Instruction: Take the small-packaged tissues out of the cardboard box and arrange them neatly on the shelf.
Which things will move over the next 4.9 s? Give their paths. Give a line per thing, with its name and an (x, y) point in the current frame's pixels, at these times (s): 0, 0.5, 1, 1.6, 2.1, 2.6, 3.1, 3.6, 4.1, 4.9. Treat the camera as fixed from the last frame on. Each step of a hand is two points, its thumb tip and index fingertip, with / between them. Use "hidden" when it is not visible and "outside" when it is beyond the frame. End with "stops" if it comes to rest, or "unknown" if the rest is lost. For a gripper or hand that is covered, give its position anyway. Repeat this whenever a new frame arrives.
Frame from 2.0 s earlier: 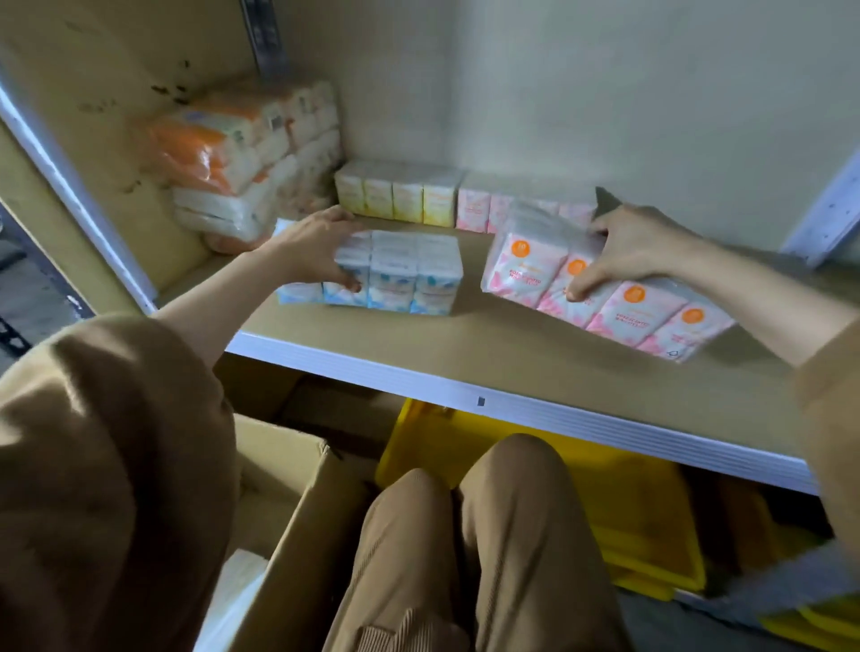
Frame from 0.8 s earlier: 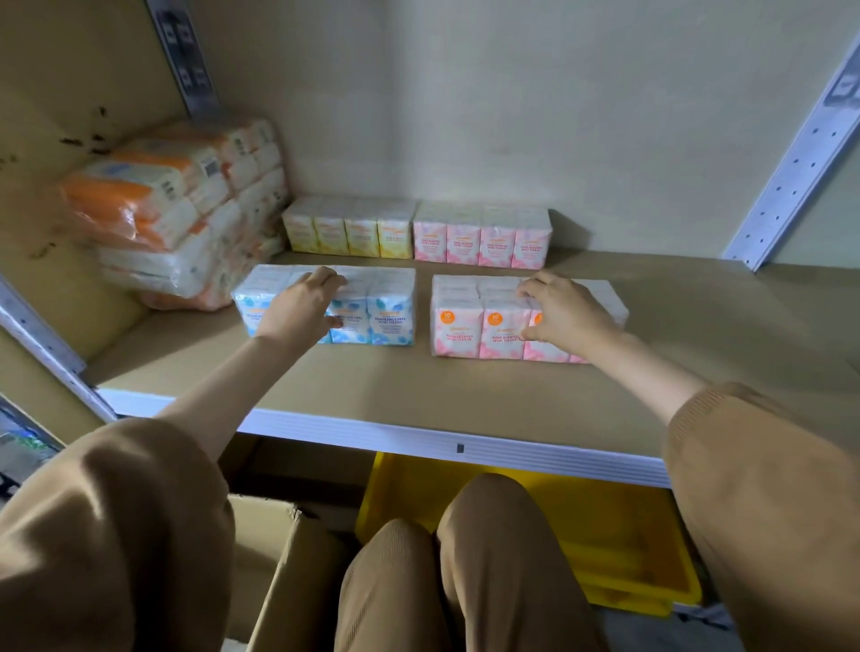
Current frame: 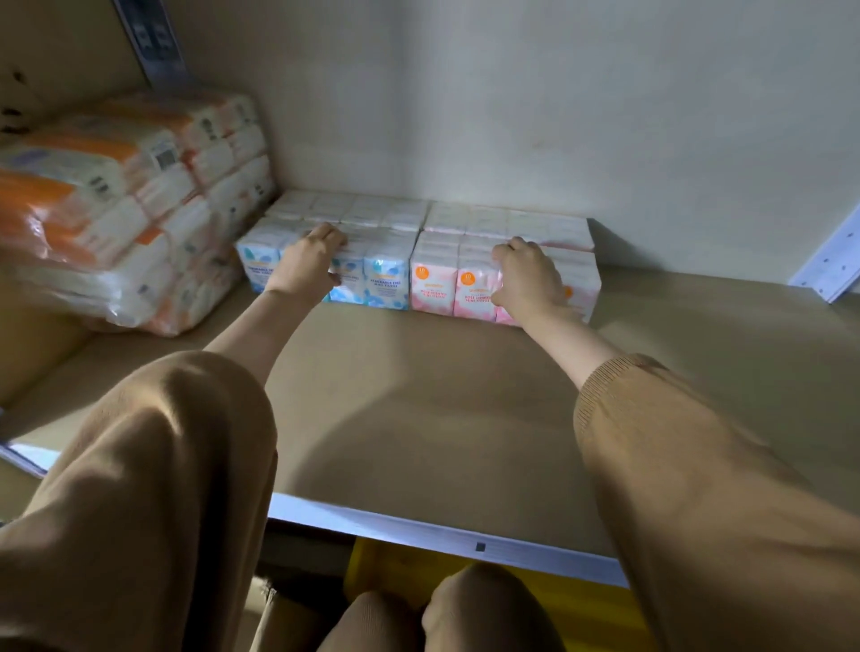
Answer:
pink tissue multipack with orange dots: (503, 280) (503, 280) (497, 311) stops
left hand: (333, 282)/(337, 243) (334, 279)/(337, 239) (259, 383)/(254, 347) outside outside outside outside outside outside outside
right hand: (508, 285)/(503, 256) (502, 287)/(500, 251) (333, 380)/(326, 342) outside outside outside outside outside outside outside

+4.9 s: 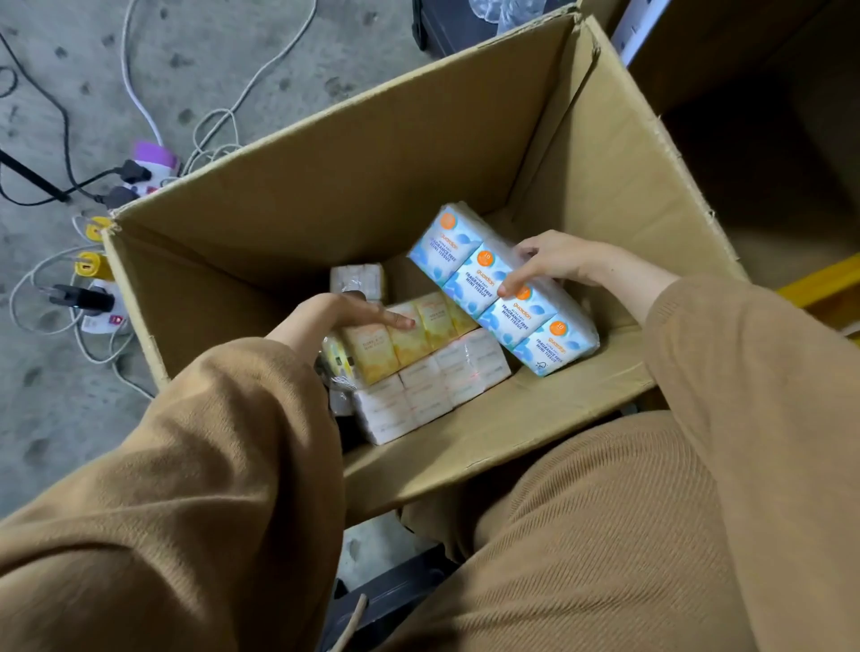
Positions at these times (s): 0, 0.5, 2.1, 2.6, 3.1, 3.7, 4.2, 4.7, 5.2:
blue tissue multipack with orange dots: (504, 289) (527, 276) hidden hidden hidden hidden hidden hidden hidden
yellow tissue multipack: (400, 337) (388, 334) hidden hidden outside hidden hidden hidden hidden
left hand: (414, 326)/(381, 327) (378, 335)/(367, 297) unknown
right hand: (497, 301)/(506, 279) (521, 284)/(520, 268) unknown

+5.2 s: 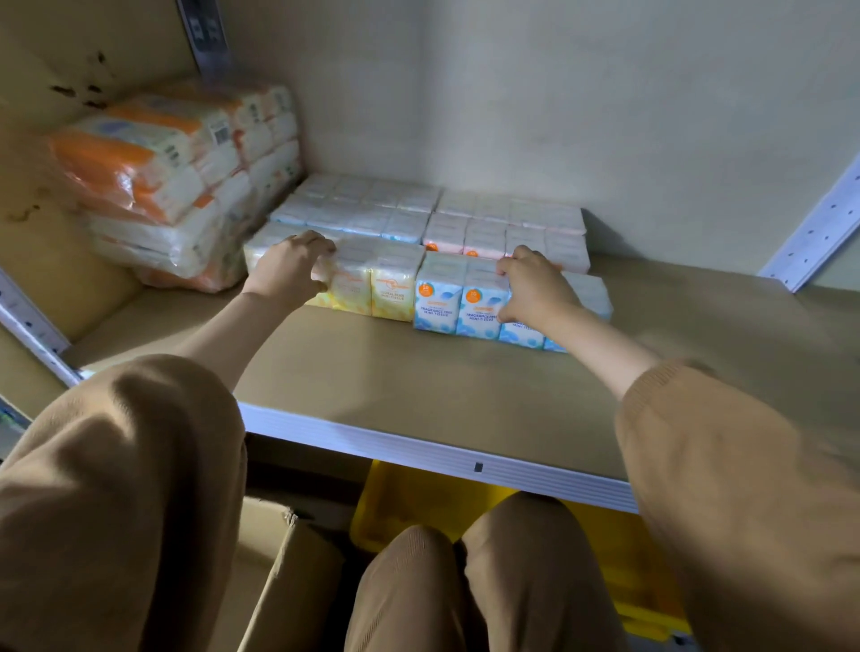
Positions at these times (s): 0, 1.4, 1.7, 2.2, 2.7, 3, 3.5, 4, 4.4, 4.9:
yellow tissue multipack: (333, 272) (302, 313) stops
left hand: (319, 285)/(328, 246) (121, 567)/(131, 533) outside outside outside outside outside outside stops
right hand: (503, 316)/(504, 270) (151, 535)/(138, 518) outside/(108, 650) outside outside outside (217, 650)/(222, 623) outside/(225, 646) outside outside

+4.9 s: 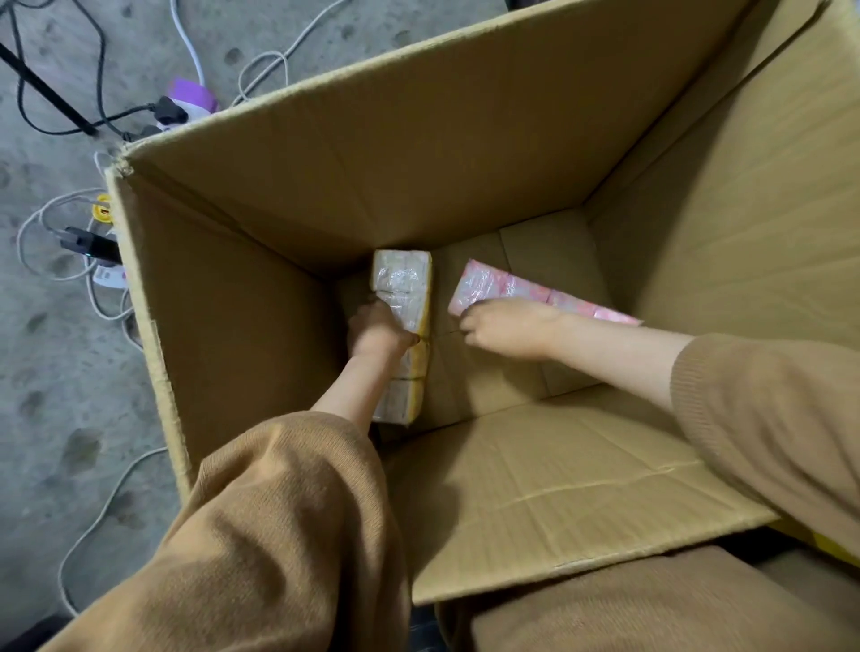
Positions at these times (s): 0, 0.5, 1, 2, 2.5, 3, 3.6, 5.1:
pink tissue multipack: (540, 304) (578, 286) (551, 296) (567, 319) (609, 280) (717, 277) outside hidden
yellow tissue multipack: (399, 336) (428, 342) (416, 329) (418, 328) (448, 345) (451, 358) (501, 330) hidden
left hand: (417, 336)/(379, 312) (434, 348)/(414, 295) (422, 329)/(392, 290) (448, 345)/(394, 290) (462, 351)/(444, 321) (440, 371)/(483, 329) (505, 396)/(598, 218) unknown
right hand: (482, 331)/(469, 334) (570, 274)/(590, 288) (608, 324)/(601, 309) (557, 327)/(575, 317) (597, 291)/(612, 272) (690, 298)/(719, 262) outside unknown

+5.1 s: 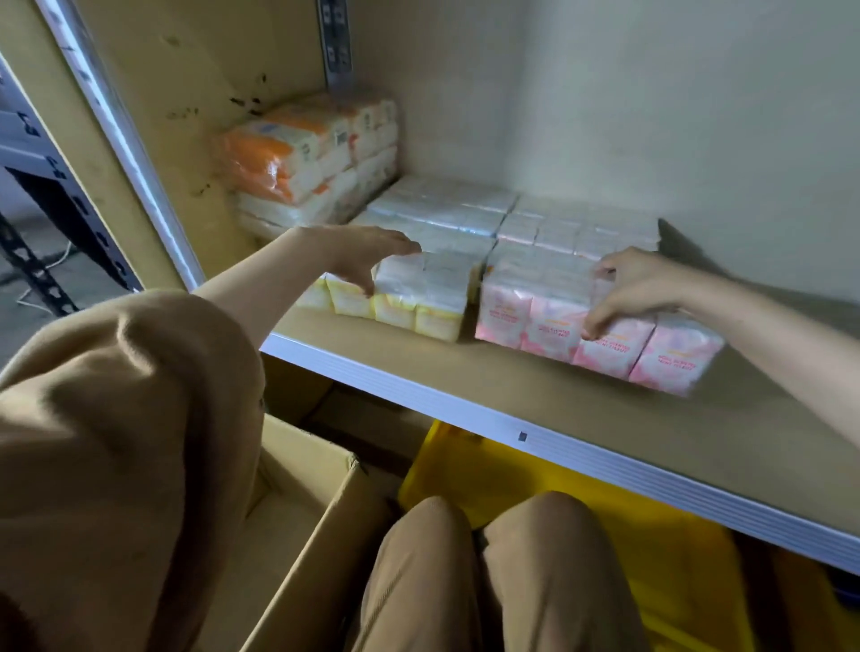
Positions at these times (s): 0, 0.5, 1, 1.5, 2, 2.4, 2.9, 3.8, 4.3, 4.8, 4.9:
pink tissue multipack: (594, 324) (577, 338) (563, 332) (550, 326) stops
left hand: (373, 293)/(413, 244) (389, 294)/(414, 245) (396, 293)/(413, 248) (386, 293)/(405, 247) (440, 238)/(442, 227) (439, 249)/(438, 239) (425, 243)/(426, 233) (459, 220)/(465, 213) (458, 218)/(454, 217) (464, 206)/(461, 203) (474, 200)/(470, 200)
right hand: (579, 336)/(590, 276) (557, 351)/(562, 286) (545, 339)/(540, 291) (525, 333)/(527, 288) (554, 279)/(564, 259) (550, 276)/(558, 260) (536, 271)/(544, 259) (551, 237)/(557, 223) (535, 241)/(542, 232) (556, 221)/(561, 220) (569, 219)/(570, 219)

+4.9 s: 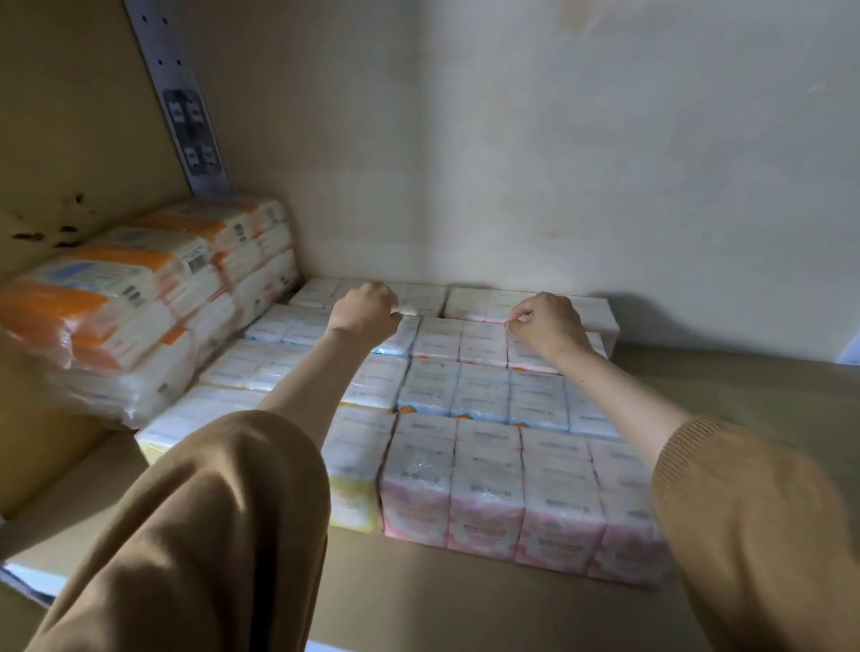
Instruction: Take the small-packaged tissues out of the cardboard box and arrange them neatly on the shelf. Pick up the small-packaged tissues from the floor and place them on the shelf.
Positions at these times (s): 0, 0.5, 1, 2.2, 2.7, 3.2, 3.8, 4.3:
pink tissue multipack: (531, 309) (525, 308) (511, 306) (518, 317) (518, 317) (518, 317) (518, 317) hidden
left hand: (394, 310)/(389, 307) (406, 302)/(402, 302) (393, 300)/(386, 302) (510, 428)/(510, 385) (640, 499)/(632, 441) outside/(759, 600) outside outside
right hand: (511, 319)/(512, 316) (500, 312)/(506, 302) (488, 313)/(494, 307) (605, 457)/(604, 408) (781, 544)/(766, 511) outside outside outside

